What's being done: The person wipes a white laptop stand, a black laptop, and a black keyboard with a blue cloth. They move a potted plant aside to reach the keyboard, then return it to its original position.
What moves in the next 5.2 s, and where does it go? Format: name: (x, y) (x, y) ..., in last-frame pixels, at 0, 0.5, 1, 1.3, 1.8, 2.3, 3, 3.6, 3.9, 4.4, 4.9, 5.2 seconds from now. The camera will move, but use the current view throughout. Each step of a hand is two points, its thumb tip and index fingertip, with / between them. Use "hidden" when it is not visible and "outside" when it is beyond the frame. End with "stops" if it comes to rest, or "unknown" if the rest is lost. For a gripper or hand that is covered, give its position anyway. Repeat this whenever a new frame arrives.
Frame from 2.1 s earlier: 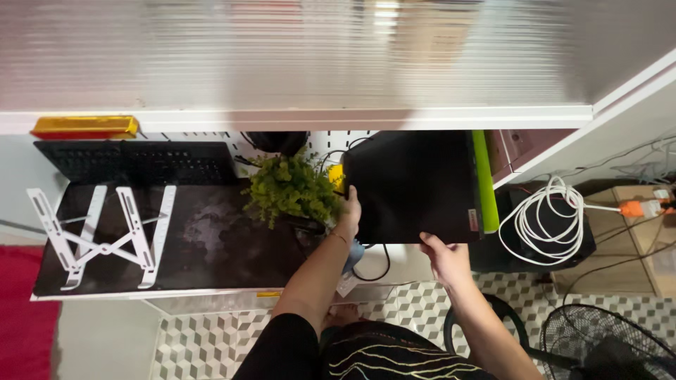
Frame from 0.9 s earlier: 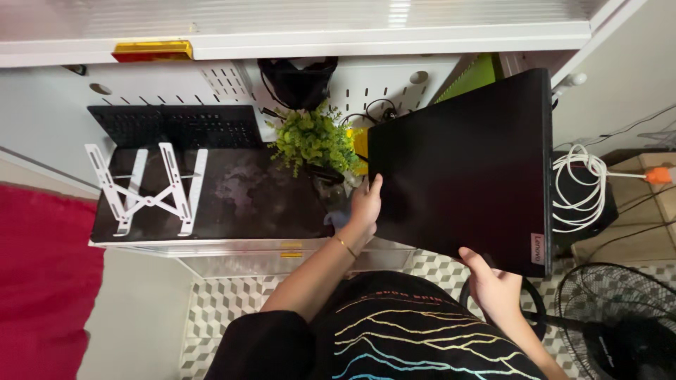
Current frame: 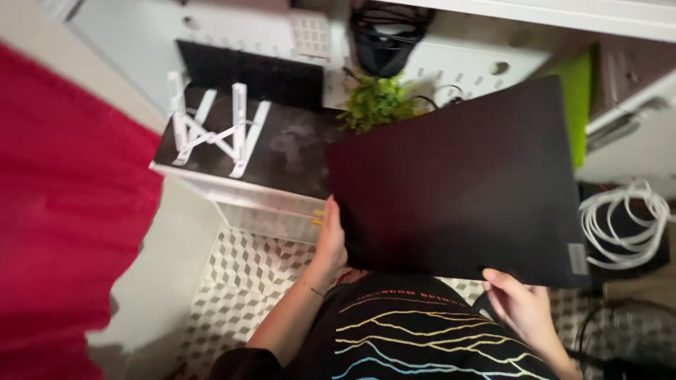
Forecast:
black laptop: (456, 190) (330, 206) (283, 218) (291, 210) (295, 198) (299, 181) (301, 175) (289, 168) stops
blue cloth: (377, 193) (377, 193) (377, 193) (377, 193) (377, 193) (377, 193) (377, 193) (377, 193) (370, 195) (373, 200) (346, 212) (320, 218)
left hand: (331, 200)/(342, 189) (232, 266)/(250, 250) (215, 280)/(229, 271) (234, 262)/(244, 253) (240, 250)/(250, 244) (258, 235)/(267, 230) (267, 222)/(275, 217) (275, 210)/(259, 213) (369, 212)/(357, 187) (362, 211)/(367, 198) (338, 216)/(332, 209) (314, 217)/(309, 214)
right hand: (492, 274)/(491, 281) (411, 238)/(388, 217) (327, 200)/(321, 195) (333, 179)/(330, 177) (330, 156)/(325, 152) (338, 136)/(336, 138) (333, 168)/(345, 156) (380, 182)/(385, 175) (368, 166)/(376, 158) (365, 168)/(378, 155) (363, 169)/(373, 158) (373, 173)/(381, 162)

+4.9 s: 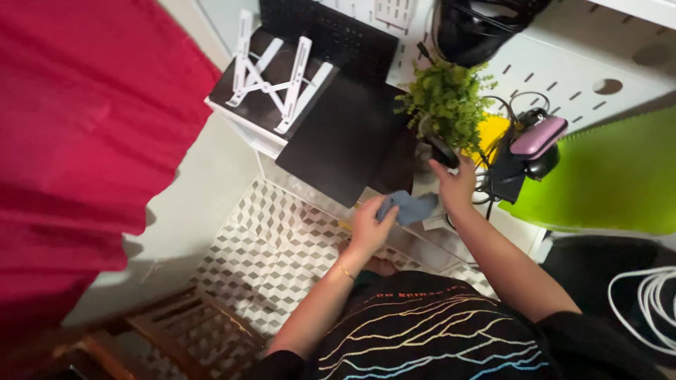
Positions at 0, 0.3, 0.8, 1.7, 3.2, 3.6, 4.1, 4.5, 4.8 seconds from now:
black laptop: (340, 139) (340, 139) (340, 139) (340, 139) (340, 139) (340, 139) (340, 139) (340, 139) (350, 150)
blue cloth: (408, 207) (382, 207) (366, 196) (351, 175) (367, 196) (368, 198) (383, 209) (386, 197) (390, 165)
clear spray bottle with black trigger: (433, 167) (444, 172) (450, 201) (381, 263) (442, 188) (438, 185) (441, 179) stops
left hand: (397, 208)/(392, 199) (374, 204)/(369, 200) (363, 188)/(355, 186) (334, 161)/(350, 154) (350, 181)/(370, 182) (347, 183)/(369, 181) (365, 186)/(381, 189) (338, 176)/(344, 177) (278, 171)/(280, 172)
right hand: (432, 163)/(445, 153) (446, 171)/(458, 161) (462, 182)/(482, 171) (366, 246)/(363, 225) (446, 170)/(465, 155) (437, 175)/(464, 154) (415, 234)/(426, 208) (407, 190)/(404, 185) (381, 167)/(391, 173)

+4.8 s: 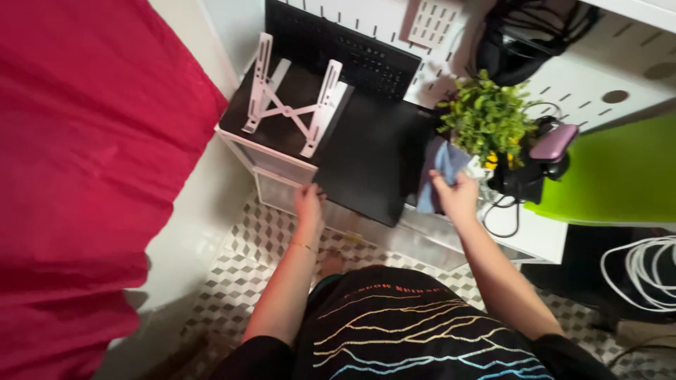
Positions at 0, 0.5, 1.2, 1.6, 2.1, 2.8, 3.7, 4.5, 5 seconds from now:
blue cloth: (441, 172) (371, 172) (352, 166) (367, 178) (401, 170) (351, 166) (357, 150) (345, 171) (394, 194)
left hand: (315, 184)/(315, 184) (308, 181)/(315, 183) (315, 188)/(325, 190) (313, 188)/(322, 191) (314, 188)/(323, 191) (306, 188)/(323, 193) (310, 187)/(324, 191) (295, 186)/(315, 186) (300, 186)/(316, 189)
right hand: (434, 174)/(441, 180) (354, 197)/(367, 187) (330, 181)/(341, 154) (349, 200)/(354, 173) (379, 184)/(394, 160) (326, 184)/(324, 161) (330, 162)/(329, 143) (322, 192)/(317, 169) (372, 214)/(368, 191)

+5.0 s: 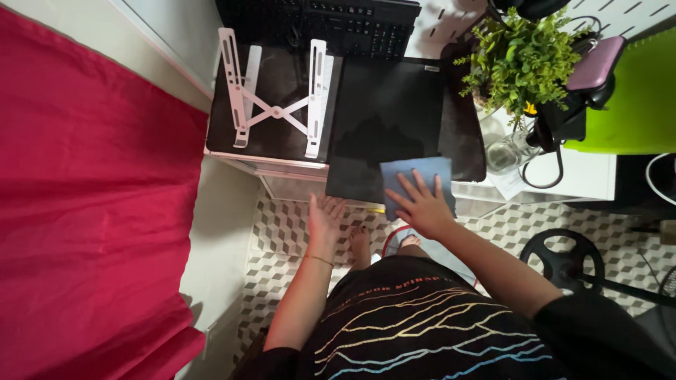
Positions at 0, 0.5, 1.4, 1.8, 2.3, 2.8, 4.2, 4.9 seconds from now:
black laptop: (386, 129) (393, 130) (386, 134) (383, 133) (391, 132) (386, 141) (387, 141) (390, 145)
blue cloth: (417, 187) (417, 183) (424, 93) (418, 92) (364, 136) (364, 111) (428, 84) (434, 143)
left hand: (312, 195)/(329, 191) (326, 192)/(339, 191) (325, 196)/(336, 195) (323, 194)/(335, 192) (326, 195)/(336, 193) (323, 198)/(333, 194) (323, 198)/(332, 197) (328, 203)/(339, 201)
right hand: (398, 215)/(388, 190) (390, 213)/(387, 183) (401, 107)/(402, 86) (392, 104)/(394, 83) (338, 155)/(333, 132) (337, 126)/(335, 106) (403, 94)/(406, 72) (406, 160)/(406, 135)

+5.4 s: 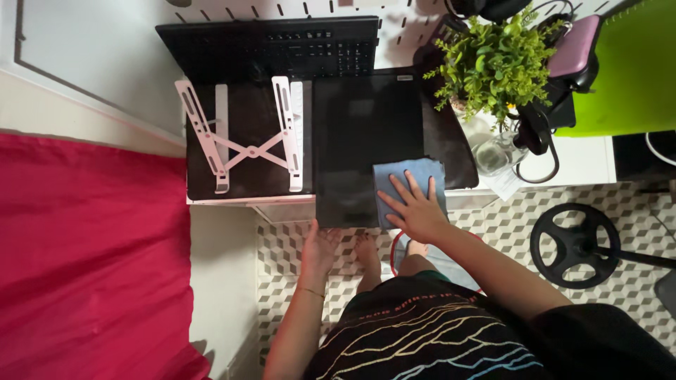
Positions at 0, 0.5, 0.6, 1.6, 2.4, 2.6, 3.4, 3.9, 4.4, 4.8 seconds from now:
black laptop: (370, 148) (371, 147) (370, 146) (366, 156) (370, 160) (363, 155) (361, 153) (352, 162) (351, 176) (350, 208)
blue cloth: (410, 191) (369, 197) (346, 198) (334, 146) (335, 115) (341, 133) (406, 184) (397, 212) (403, 206) (413, 239)
left hand: (313, 221)/(328, 217) (314, 220)/(330, 213) (312, 221)/(327, 211) (303, 227)/(325, 222) (310, 227)/(326, 223) (307, 226)/(313, 214) (309, 221)/(320, 215) (354, 223)/(365, 218) (361, 231)/(354, 217) (357, 237)/(350, 227)
right hand: (389, 218)/(381, 193) (355, 233)/(338, 212) (338, 234)/(320, 216) (313, 170)/(304, 152) (310, 131)/(306, 112) (318, 154)/(311, 132) (383, 205)/(381, 178) (386, 234)/(378, 210) (394, 234)/(391, 205) (421, 261)/(390, 240)

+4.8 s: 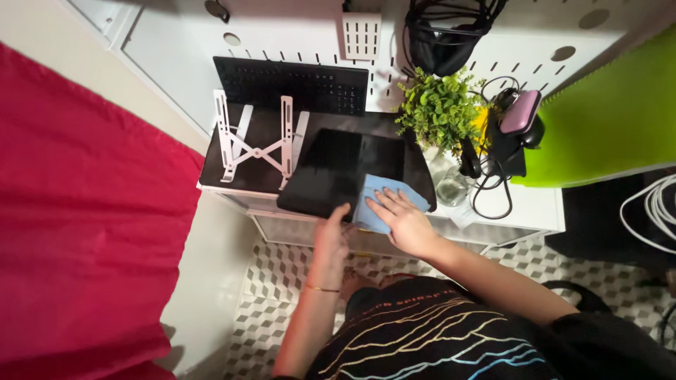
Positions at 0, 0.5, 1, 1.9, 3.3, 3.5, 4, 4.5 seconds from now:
black laptop: (343, 177) (348, 160) (375, 126) (359, 105) (372, 97) (371, 95) (359, 101) (354, 100)
blue cloth: (387, 203) (401, 172) (441, 117) (366, 68) (366, 127) (369, 110) (376, 75) (393, 65)
left hand: (346, 206)/(342, 202) (357, 165)/(357, 169) (323, 109)/(305, 89) (319, 85)/(309, 70) (325, 87)/(317, 73) (325, 86)/(317, 73) (320, 84)/(314, 67) (322, 85)/(316, 73)
right hand: (392, 226)/(368, 198) (402, 183)/(390, 156) (426, 132)/(422, 105) (330, 81)/(320, 46) (356, 143)/(347, 127) (353, 128)/(351, 112) (356, 93)/(365, 75) (384, 74)/(385, 57)

